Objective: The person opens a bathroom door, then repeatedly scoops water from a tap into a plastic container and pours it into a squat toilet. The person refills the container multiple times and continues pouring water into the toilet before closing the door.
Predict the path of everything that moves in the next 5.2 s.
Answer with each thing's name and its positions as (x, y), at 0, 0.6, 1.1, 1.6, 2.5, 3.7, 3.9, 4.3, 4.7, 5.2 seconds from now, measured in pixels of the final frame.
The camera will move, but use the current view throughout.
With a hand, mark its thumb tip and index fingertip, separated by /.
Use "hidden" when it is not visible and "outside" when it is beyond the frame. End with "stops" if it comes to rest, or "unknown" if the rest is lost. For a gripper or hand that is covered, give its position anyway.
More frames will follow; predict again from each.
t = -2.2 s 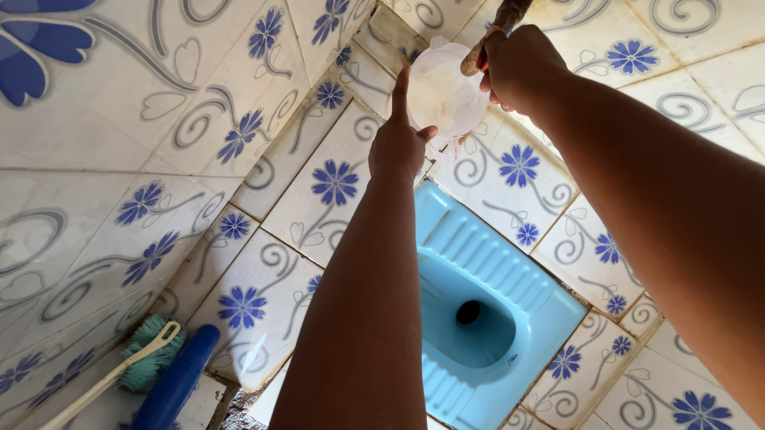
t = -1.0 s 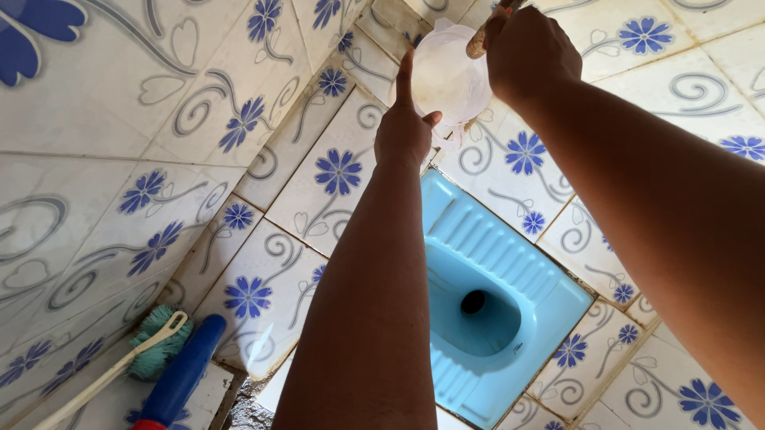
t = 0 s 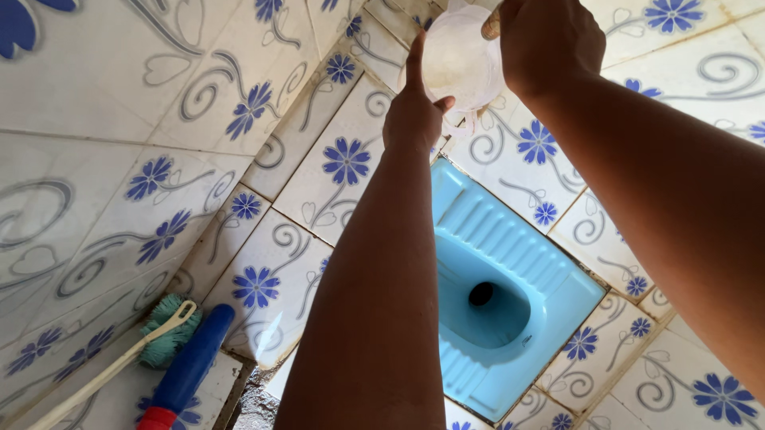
translucent plastic jug: (461, 62) (464, 61) (464, 64) (452, 83) (488, 225) (722, 330) (704, 350) (673, 368) (474, 371) outside
red tap handle: outside outside (519, 5) (523, 4) (531, 14) stops
left hand: (450, 100)/(412, 33) (447, 105)/(412, 38) (448, 105)/(413, 38) (416, 114)/(404, 57) (451, 259)/(439, 199) (326, 285)/(324, 261) (316, 291)/(314, 264) (325, 297)/(326, 270) (208, 202)/(218, 212) (64, 152)/(99, 239)
right hand: outside/(515, 24) (510, 6)/(524, 5) (511, 7)/outside (511, 16)/(512, 13) (489, 290)/(479, 276) outside outside/(757, 372) (733, 356)/(712, 376) (548, 403)/(575, 374) outside

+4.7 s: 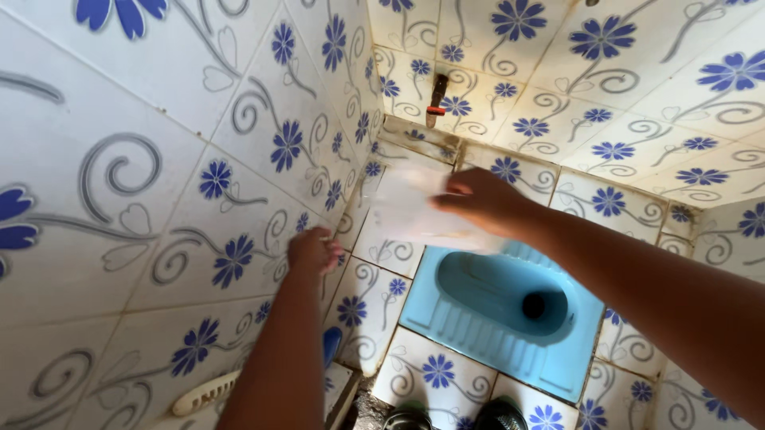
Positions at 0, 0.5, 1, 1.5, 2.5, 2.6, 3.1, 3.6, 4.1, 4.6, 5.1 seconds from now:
translucent plastic jug: (421, 209) (446, 233) (487, 222) (682, 65) (383, 391) (390, 387) (447, 373) (433, 393) (469, 403) outside outside
left hand: (323, 228)/(328, 233) (290, 193)/(303, 213) (331, 201)/(329, 202) (474, 128)/(474, 133) (361, 389)/(345, 367) (356, 383)/(339, 360) (353, 385)/(331, 364) (372, 346)/(370, 355) (389, 374)/(387, 378) (429, 396)/(424, 395) outside
right hand: (440, 205)/(463, 208) (464, 223)/(487, 238) (495, 202)/(512, 220) (745, 34)/(750, 63) (407, 390)/(428, 381) (414, 393)/(435, 386) (439, 385)/(451, 374) (443, 400)/(462, 392) (481, 410)/(486, 425) outside outside

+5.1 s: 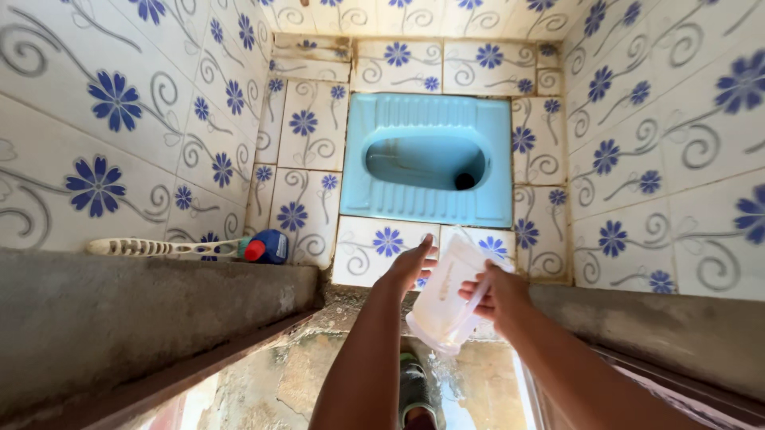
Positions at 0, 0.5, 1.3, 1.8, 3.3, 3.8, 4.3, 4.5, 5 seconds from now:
translucent plastic jug: (452, 293) (551, 194) (482, 132) (537, 108) (483, 43) (487, 41) (389, 20) (399, 57) (327, 106)
left hand: (426, 237)/(436, 251) (413, 221)/(421, 234) (365, 194)/(367, 202) (364, 184)/(366, 189) (367, 93)/(365, 80) (343, 96)/(346, 105) (322, 53)/(318, 61) (338, 75)/(326, 64) (321, 66)/(309, 78)
right hand: (490, 265)/(477, 279) (602, 110)/(587, 139) (513, 77)/(511, 100) (566, 87)/(562, 103) (521, 13)/(524, 35) (475, 35)/(511, 44) (405, 6)/(416, 30) (397, 50)/(405, 69) (359, 59)/(363, 78)

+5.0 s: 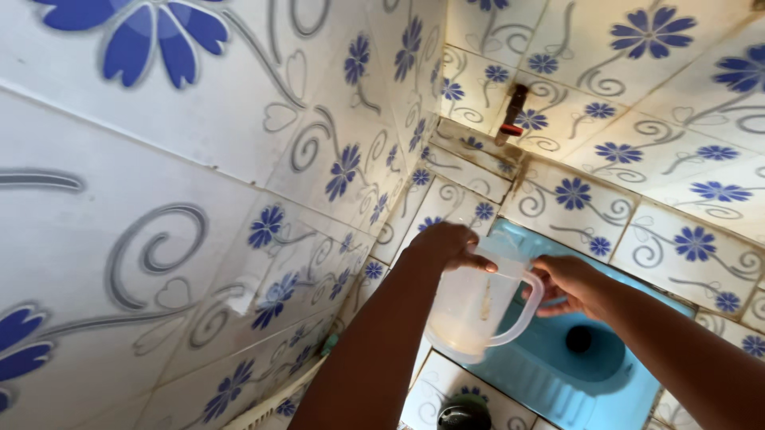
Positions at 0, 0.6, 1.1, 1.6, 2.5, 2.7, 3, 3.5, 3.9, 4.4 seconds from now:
translucent plastic jug: (476, 299) (484, 333) (465, 280) (458, 234) (463, 166) (461, 164) (458, 172) (461, 177) (467, 168) (467, 168)
left hand: (493, 277)/(468, 254) (507, 276)/(469, 278) (456, 226)/(427, 252) (454, 243)/(436, 216) (430, 254)/(425, 246) (429, 250)/(426, 243) (427, 251)/(424, 244) (437, 254)/(433, 247) (442, 279)/(439, 273) (447, 305)/(440, 296)
right hand: (537, 259)/(532, 280) (496, 249)/(485, 263) (497, 219)/(488, 246) (494, 233)/(495, 256) (483, 182)/(482, 185) (482, 177)/(482, 176) (487, 174)/(486, 178) (484, 175)/(485, 176) (496, 230)/(492, 241) (584, 324)/(570, 337)

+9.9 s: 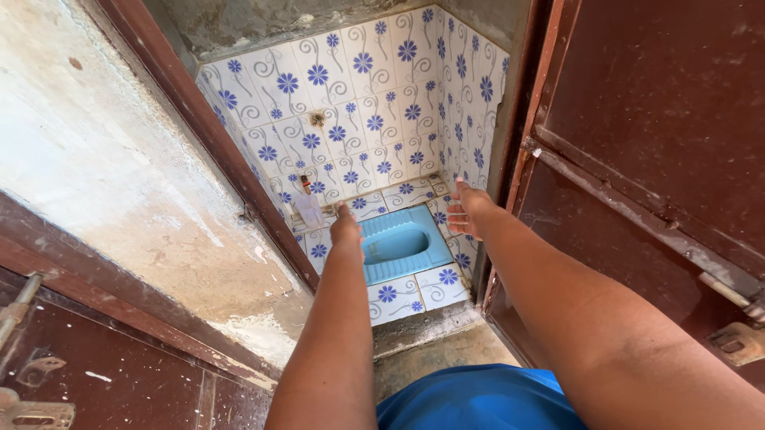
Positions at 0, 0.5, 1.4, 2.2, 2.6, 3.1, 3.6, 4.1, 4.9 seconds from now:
brown metal door: (651, 191) (651, 191) (651, 191) (651, 191) (651, 191) (651, 191) (723, 47) (674, 38) (610, 3)
left hand: (341, 202)/(354, 217) (319, 163)/(335, 175) outside/(281, 8) outside outside/(362, 30) outside/(550, 44) outside outside unknown
right hand: (459, 181)/(451, 197) (449, 122)/(438, 142) outside outside outside unknown

